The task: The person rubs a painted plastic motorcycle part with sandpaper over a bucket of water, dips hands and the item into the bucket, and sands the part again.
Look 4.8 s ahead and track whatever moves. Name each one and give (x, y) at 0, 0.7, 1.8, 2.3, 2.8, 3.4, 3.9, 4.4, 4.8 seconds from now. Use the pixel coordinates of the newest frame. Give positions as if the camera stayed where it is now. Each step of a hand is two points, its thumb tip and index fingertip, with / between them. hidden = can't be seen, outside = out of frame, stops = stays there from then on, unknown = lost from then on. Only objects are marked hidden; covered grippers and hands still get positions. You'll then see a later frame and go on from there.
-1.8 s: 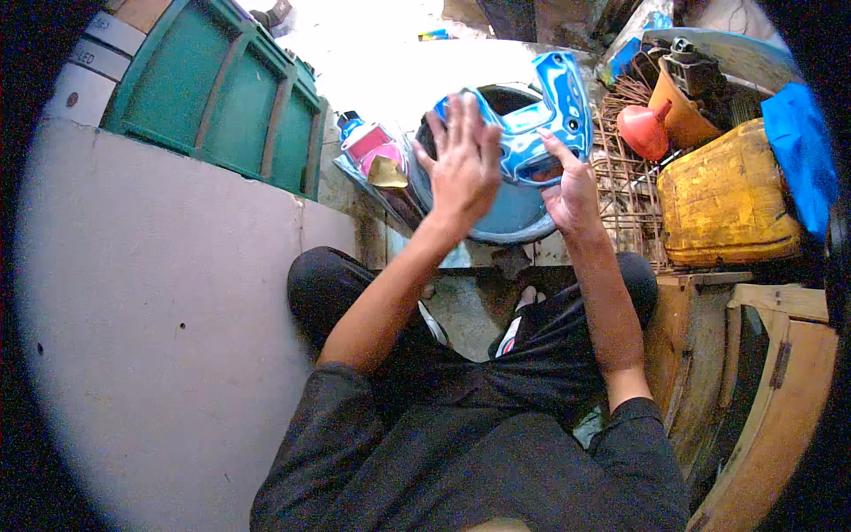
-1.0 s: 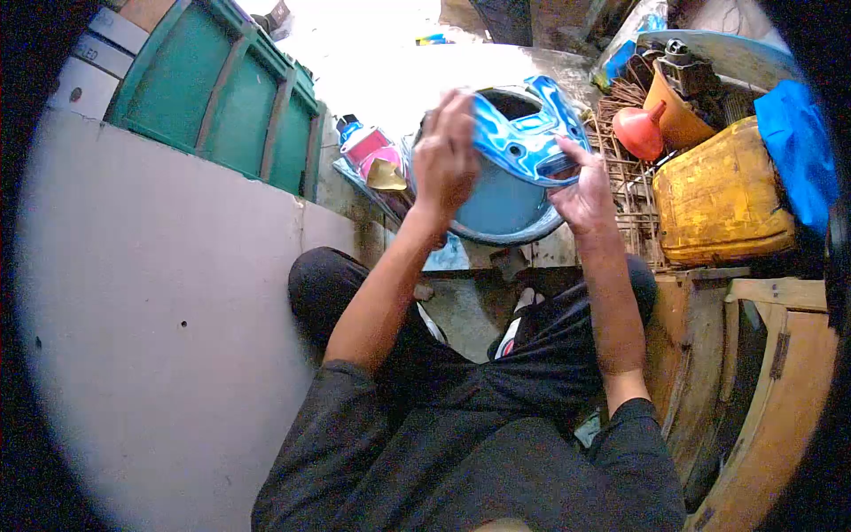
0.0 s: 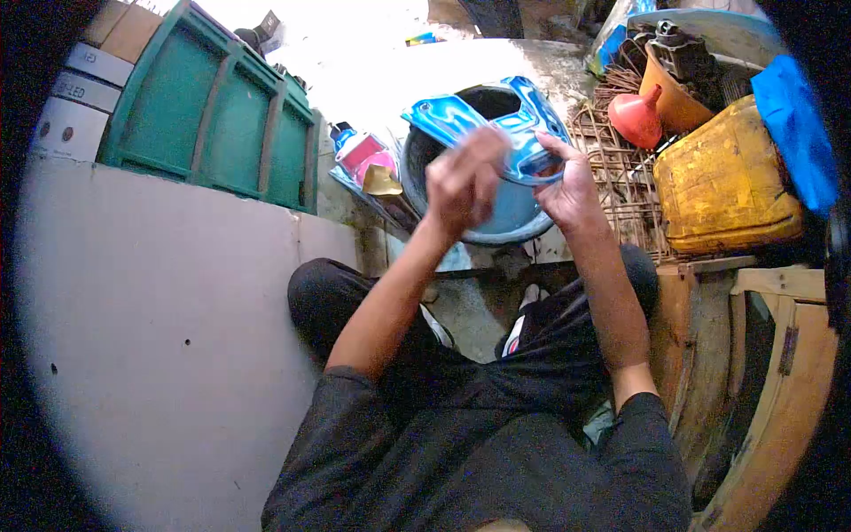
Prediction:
blue and white plastic motorcycle part: (520, 134) (516, 141) (520, 143) (523, 133) (524, 133) (549, 145) (564, 170) stops
small grey piece of sandpaper: hidden (485, 125) (457, 104) (482, 124) (509, 149) (533, 183) (534, 174) (534, 167) (502, 123)
left hand: (488, 160)/(499, 141) (472, 144)/(484, 133) (449, 128)/(463, 110) (511, 181)/(531, 162) (496, 161)/(513, 139) (512, 192)/(540, 170) (517, 224)/(555, 214) (518, 184)/(537, 152) (496, 154)/(504, 126)
right hand: (540, 134)/(531, 129) (538, 136)/(528, 132) (549, 127)/(534, 121) (552, 131)/(538, 127) (543, 126)/(524, 120) (623, 133)/(555, 107) (660, 150)/(579, 115) (610, 131)/(568, 126) (623, 139)/(583, 129)

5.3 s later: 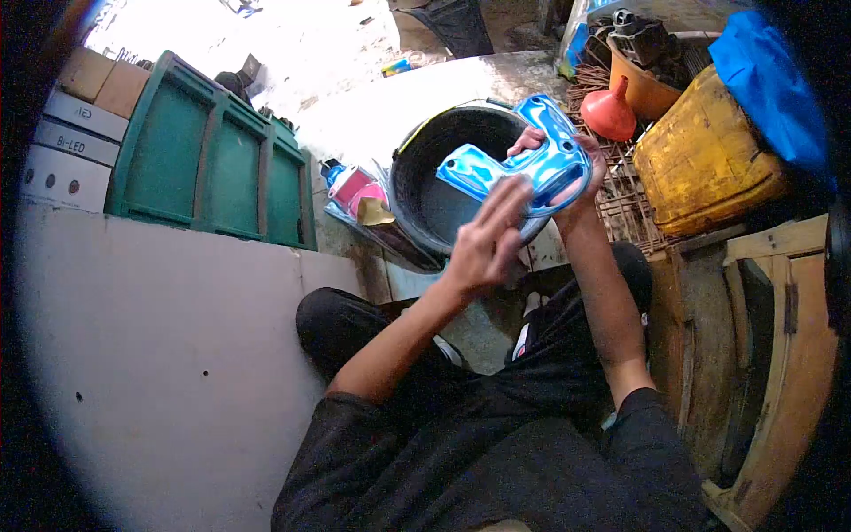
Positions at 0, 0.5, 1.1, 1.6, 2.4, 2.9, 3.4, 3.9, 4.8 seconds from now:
blue and white plastic motorcycle part: (541, 165) (530, 171) (530, 169) (529, 176) (524, 168) stops
left hand: (518, 228)/(522, 187) (452, 171)/(451, 141) (493, 208)/(501, 177) (461, 184)/(465, 159) (520, 234)/(533, 200) (440, 163)/(446, 143) (493, 216)/(514, 191) (449, 169)/(459, 148) (521, 241)/(532, 205)

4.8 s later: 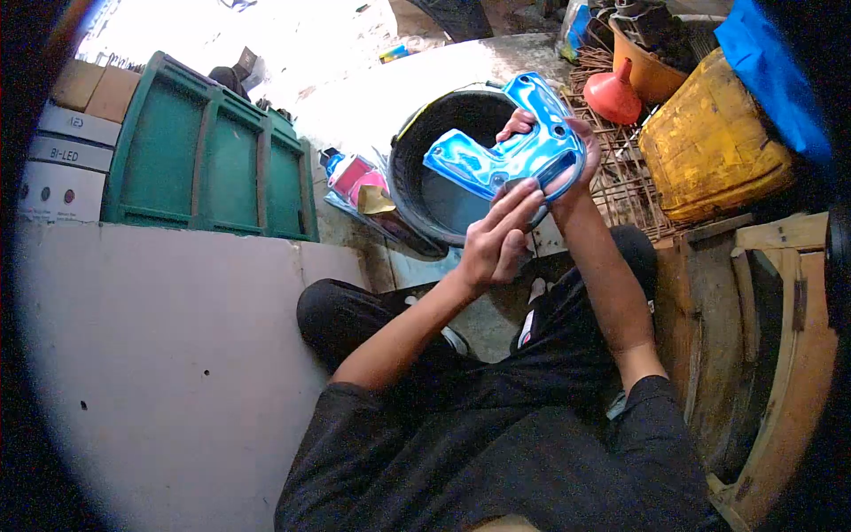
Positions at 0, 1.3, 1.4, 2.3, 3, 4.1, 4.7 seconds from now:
small grey piece of sandpaper: hidden hidden hidden hidden (470, 148) hidden (435, 165)
left hand: (522, 230)/(534, 192) (513, 214)/(529, 186) (503, 198)/(513, 174) (507, 197)/(506, 160) (479, 181)/(483, 153) (498, 194)/(508, 163) (460, 160)/(466, 138)

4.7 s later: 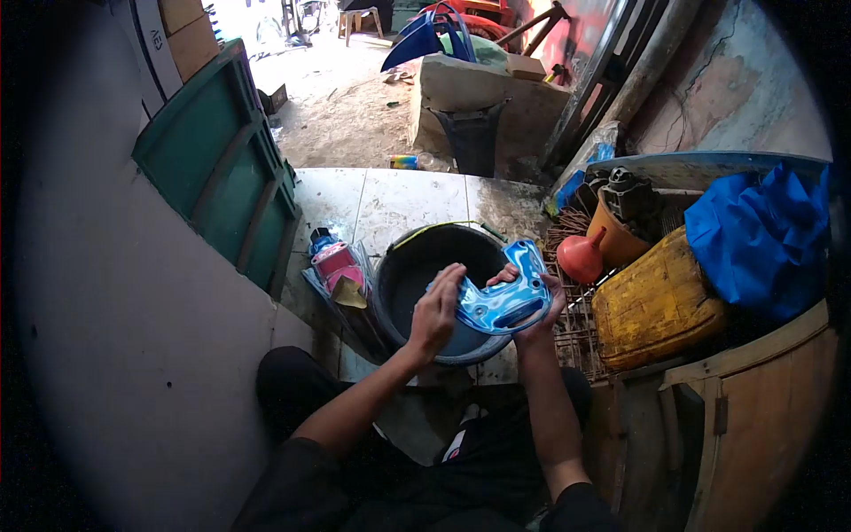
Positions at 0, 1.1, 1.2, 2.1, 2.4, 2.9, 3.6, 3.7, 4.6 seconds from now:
blue and white plastic motorcycle part: (505, 299) (499, 281) (493, 277) (492, 293) (476, 280) (481, 294) (476, 294) (466, 283) (499, 283)
left hand: (457, 288)/(465, 271) (481, 334)/(480, 285) (469, 325)/(472, 279) (456, 307)/(466, 279) (477, 335)/(476, 289) (480, 345)/(473, 288) (473, 331)/(455, 281) (477, 329)/(477, 288) (491, 332)/(511, 307)
right hand: (549, 274)/(520, 269) (505, 273)/(498, 258) (504, 270)/(494, 253) (559, 270)/(548, 263) (545, 275)/(533, 281) (528, 287)/(518, 297) (531, 283)/(518, 293) (529, 285)/(517, 295) (521, 245)/(506, 240)

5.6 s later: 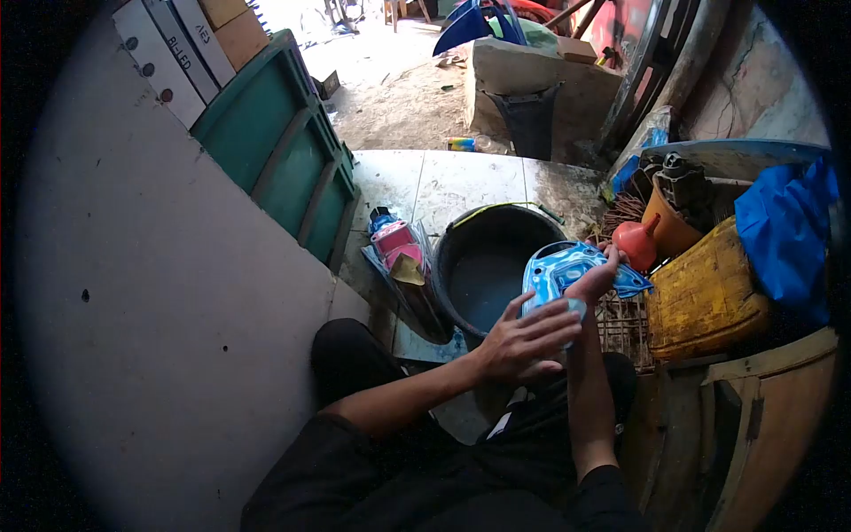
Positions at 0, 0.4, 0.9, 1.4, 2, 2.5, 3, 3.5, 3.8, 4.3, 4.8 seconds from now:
blue and white plastic motorcycle part: (561, 271) (564, 275) (561, 292) (558, 290) (557, 278) (547, 286) (560, 290) (567, 286) stops
small grey piece of sandpaper: (574, 309) (569, 292) (577, 306) (584, 321) (576, 312) (570, 306) (533, 281) (575, 312) (573, 310) (551, 289) (554, 292)
left hand: (559, 364)/(577, 328) (549, 351)/(574, 306) (543, 314)/(551, 285) (563, 389)/(584, 332) (551, 312)/(563, 292) (549, 360)/(579, 319) (541, 337)/(548, 287) (561, 373)/(580, 323) (557, 366)/(579, 327) (551, 342)/(561, 301) (551, 347)/(563, 301)
right hand: (618, 245)/(606, 246) (615, 245)/(604, 252) (596, 257)/(590, 268) (596, 254)/(590, 264) (609, 248)/(598, 242) (597, 253)/(594, 261) (623, 257)/(615, 267) (633, 255)/(624, 266) (636, 257)/(627, 267) (640, 258)/(631, 267) (632, 259)/(625, 271)

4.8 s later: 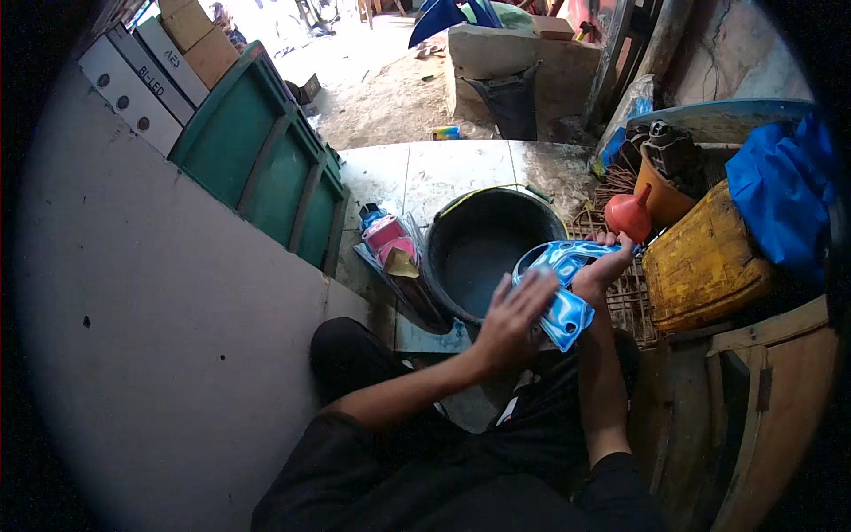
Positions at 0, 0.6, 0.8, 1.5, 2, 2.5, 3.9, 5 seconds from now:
small grey piece of sandpaper: (544, 273) (522, 263) (564, 289) (569, 291) (526, 262) (566, 284) (567, 291) (530, 264)
left hand: (547, 328)/(553, 281) (538, 313)/(536, 266) (550, 332)/(564, 298) (556, 341)/(575, 306) (540, 321)/(544, 269) (557, 343)/(571, 293) (558, 343)/(578, 307) (534, 307)/(542, 265)
right hand: (623, 232)/(616, 245) (619, 231)/(618, 242) (620, 232)/(616, 242) (620, 229)/(616, 241) (622, 230)/(617, 242) (618, 231)/(613, 243) (611, 235)/(611, 247) (603, 225)/(600, 238)

